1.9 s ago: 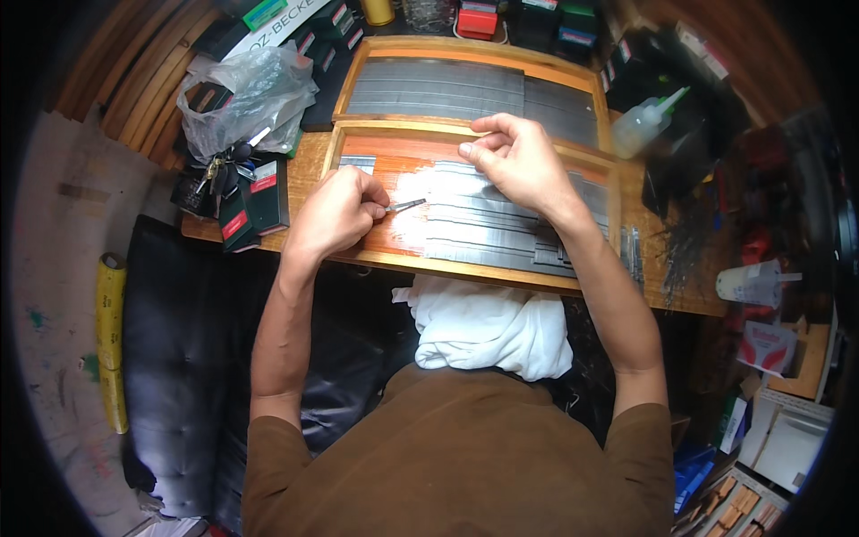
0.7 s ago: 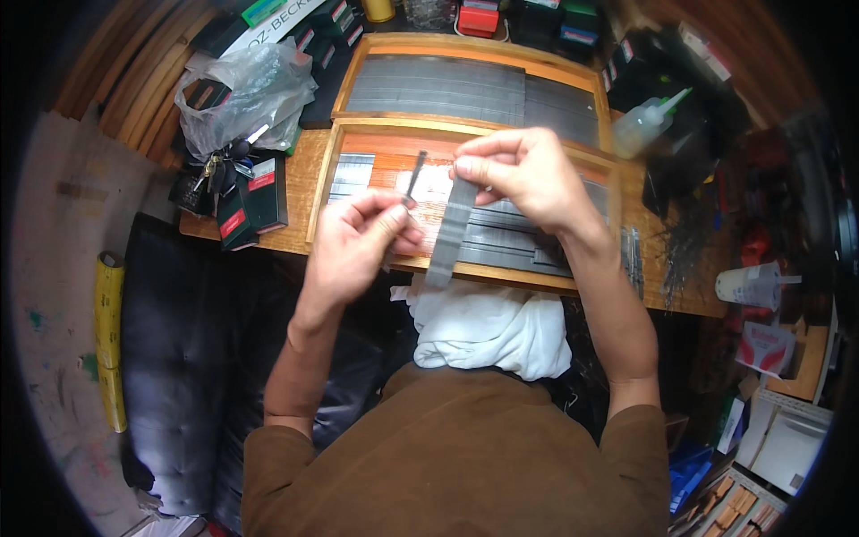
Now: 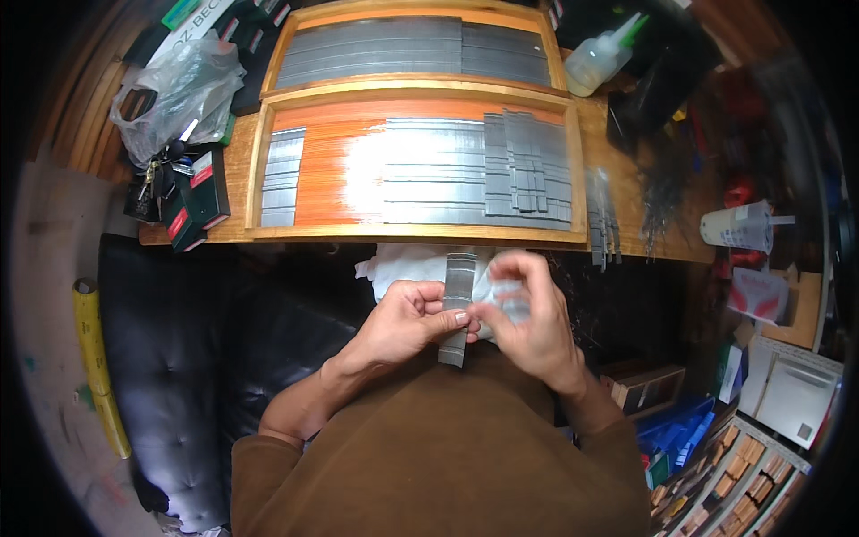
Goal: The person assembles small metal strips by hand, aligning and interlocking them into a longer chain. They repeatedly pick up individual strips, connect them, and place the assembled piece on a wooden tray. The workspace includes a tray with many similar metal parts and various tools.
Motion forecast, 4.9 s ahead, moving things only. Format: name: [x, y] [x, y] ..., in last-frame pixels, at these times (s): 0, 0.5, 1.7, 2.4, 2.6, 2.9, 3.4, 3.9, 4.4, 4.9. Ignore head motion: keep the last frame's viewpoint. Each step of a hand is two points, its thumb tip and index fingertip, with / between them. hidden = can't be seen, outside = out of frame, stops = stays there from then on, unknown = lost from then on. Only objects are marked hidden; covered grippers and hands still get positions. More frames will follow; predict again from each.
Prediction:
wide bunch of thin metal strips: [456, 306] [469, 300] [469, 318] [471, 322] [471, 323] [471, 322] [475, 325] [480, 329] [472, 328] [466, 304]
left hand: [465, 315]/[475, 305] [483, 290]/[487, 288] [483, 303]/[487, 274] [486, 307]/[491, 291] [487, 302]/[494, 290] [486, 305]/[492, 287] [490, 305]/[496, 289] [493, 310]/[500, 292] [485, 308]/[492, 293] [481, 281]/[483, 274]
right hand: [472, 304]/[490, 272] [459, 358]/[459, 345] [627, 288]/[575, 277] stops

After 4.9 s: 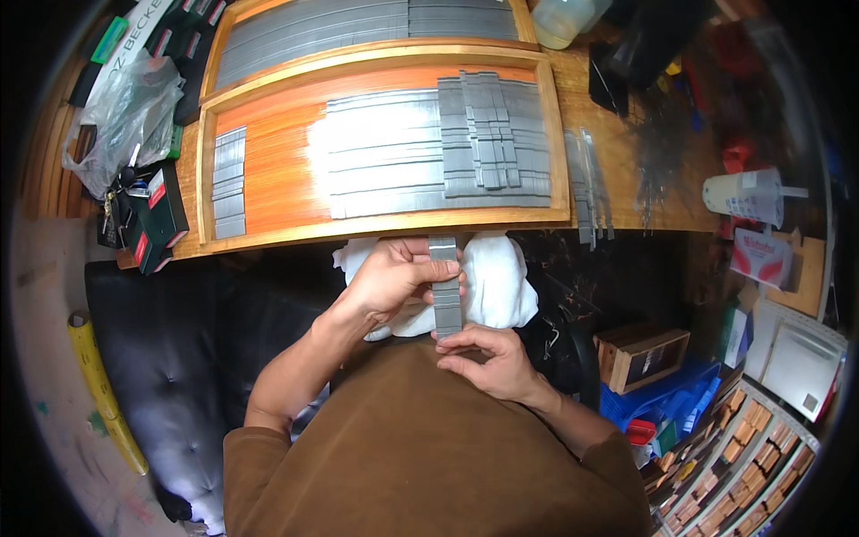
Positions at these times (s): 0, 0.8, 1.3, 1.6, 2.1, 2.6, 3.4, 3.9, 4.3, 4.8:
wide bunch of thin metal strips: [446, 289] [451, 293] [448, 296] [448, 311] [449, 316] [450, 316] [444, 322] [435, 315] stops
white cloth: [450, 282] [450, 282] [450, 282] [450, 282] [450, 282] [450, 282] [438, 277] [435, 279] [441, 282] [431, 285]
left hand: [455, 267]/[459, 258] [461, 293]/[463, 282] [463, 301]/[466, 281] [463, 317]/[468, 284] [465, 323]/[469, 291] [465, 322]/[469, 291] [450, 307]/[454, 299] [450, 315]/[457, 305] [442, 320]/[448, 306] [443, 315]/[449, 307]
right hand: [443, 363]/[442, 347] [445, 358]/[443, 349] [460, 338]/[464, 331] [605, 261]/[535, 258] [591, 245]/[523, 248] [588, 249]/[533, 250] [438, 298]/[446, 270] [442, 260]/[444, 254] [481, 250]/[463, 239] [441, 268]/[445, 264]

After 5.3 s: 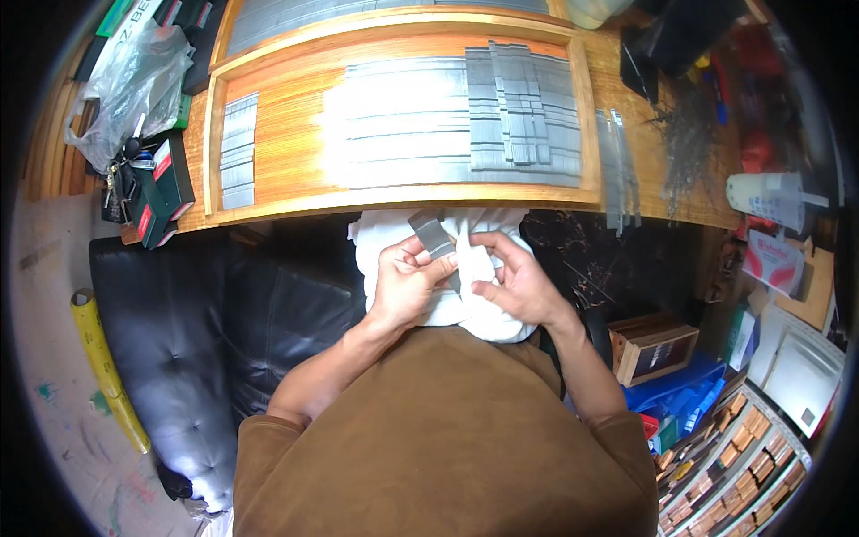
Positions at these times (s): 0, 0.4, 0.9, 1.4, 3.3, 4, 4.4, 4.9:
wide bunch of thin metal strips: [440, 248] [431, 244] [417, 265] [454, 266] [444, 245] [423, 251] [425, 270] [421, 273]
white cloth: [454, 271] [453, 273] [457, 268] [435, 256] stops
left hand: [455, 256]/[456, 244] [441, 244]/[449, 239] [405, 249]/[418, 247] [454, 255]/[468, 257] [451, 244]/[481, 219] [440, 252]/[464, 224] [435, 274]/[442, 259] [425, 273]/[443, 256]
right hand: [471, 275]/[469, 242] [455, 269]/[467, 258] [501, 274]/[501, 240] [472, 342]/[468, 330] [453, 246]/[448, 224] [423, 262]/[424, 234] [426, 277]/[420, 257] [426, 279]/[421, 261]

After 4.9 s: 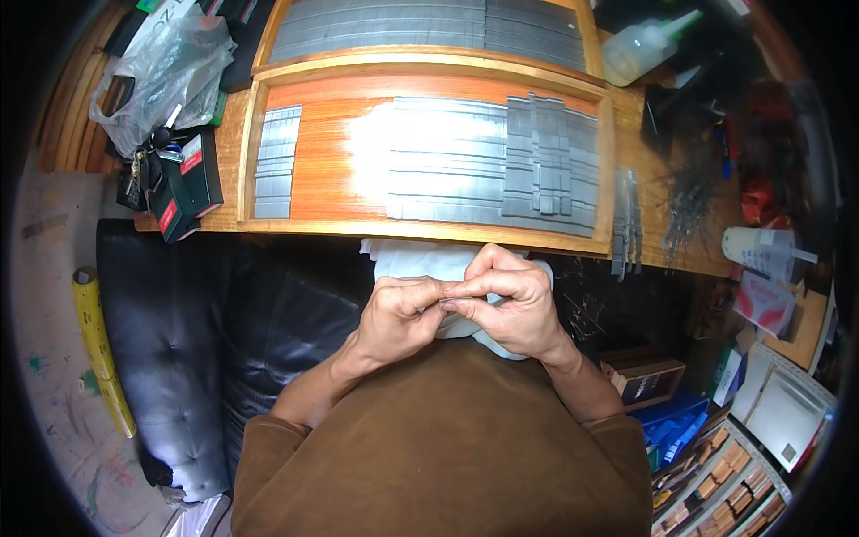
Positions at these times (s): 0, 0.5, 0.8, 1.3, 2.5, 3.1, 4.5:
right hand: [448, 307]/[447, 291] [443, 304]/[438, 289] [441, 306]/[435, 285] [450, 302]/[456, 292] [450, 301]/[460, 294] [452, 299]/[460, 293] [535, 288]/[540, 283]

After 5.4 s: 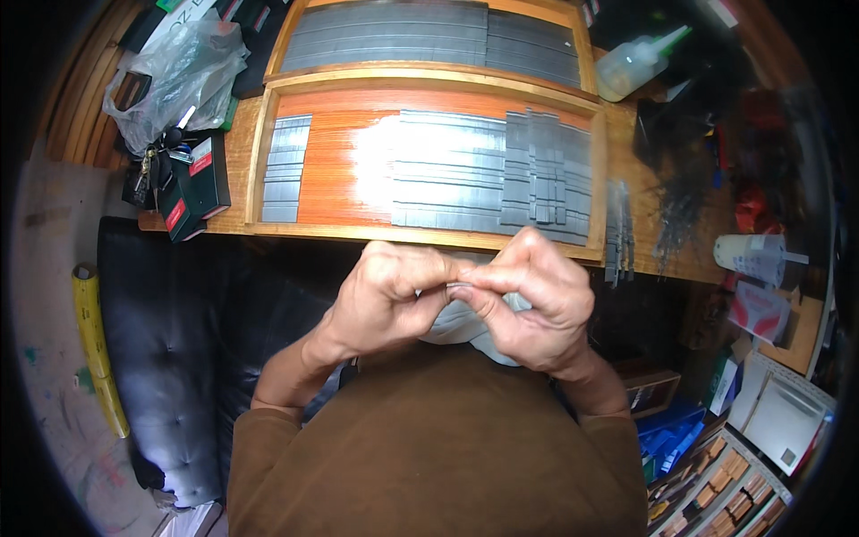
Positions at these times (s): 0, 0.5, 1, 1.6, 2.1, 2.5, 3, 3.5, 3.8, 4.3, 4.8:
wide bunch of thin metal strips: [450, 285] [439, 308] [437, 310] [438, 309] [438, 309] [436, 307] [430, 297] [449, 307] [458, 310] [435, 293] [439, 304]
left hand: [454, 288]/[477, 270] [445, 313]/[460, 298] [443, 312]/[460, 295] [446, 312]/[461, 298] [449, 312]/[459, 298] [451, 310]/[461, 295] [449, 301]/[456, 287] [462, 309]/[480, 289] [459, 299]/[486, 279] [447, 299]/[462, 283] [447, 306]/[458, 294]
right hand: [458, 290]/[464, 271] [444, 314]/[444, 299] [441, 314]/[443, 302] [446, 313]/[449, 300] [445, 312]/[452, 301] [451, 308]/[455, 299] [687, 259]/[682, 265] [539, 306]/[541, 298] [465, 311]/[467, 295] [440, 301]/[445, 279] [443, 310]/[443, 298]

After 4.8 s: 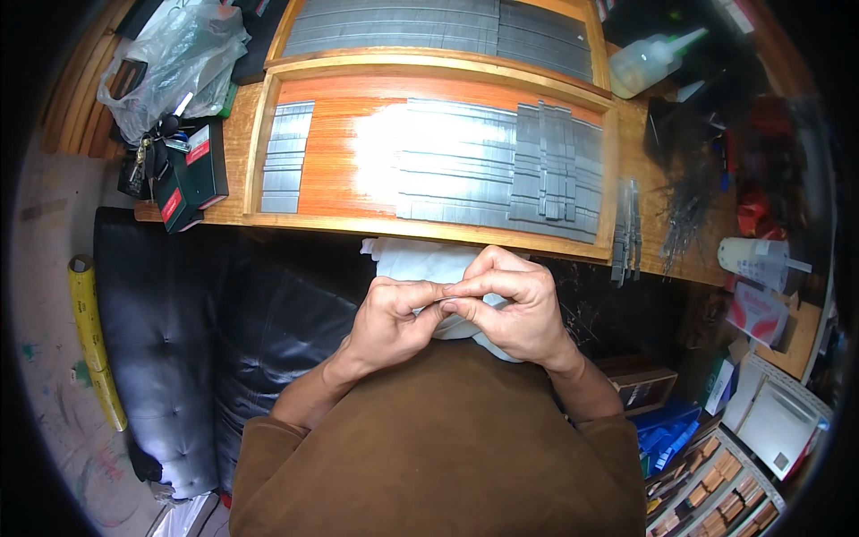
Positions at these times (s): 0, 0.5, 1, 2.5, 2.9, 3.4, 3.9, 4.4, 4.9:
wide bunch of thin metal strips: [444, 299] [441, 301] [440, 303] [444, 297] [440, 299] [422, 300] [440, 290] [483, 289] [468, 314]
small bunch of a few metal strips: hidden hidden hidden hidden hidden [505, 302] [668, 276] hidden hidden
left hand: [451, 300]/[464, 288] [448, 303]/[461, 291] [450, 304]/[461, 293] [455, 301]/[466, 285] [451, 301]/[462, 286] [446, 297]/[456, 282] [462, 291]/[477, 279] [480, 282]/[510, 262] [476, 321]/[482, 317]
right hand: [448, 305]/[449, 293] [447, 308]/[447, 294] [448, 309]/[450, 294] [458, 299]/[462, 290] [450, 304]/[450, 291] [526, 295]/[530, 288] [679, 257]/[683, 254] [486, 292]/[491, 274] [465, 305]/[469, 293]

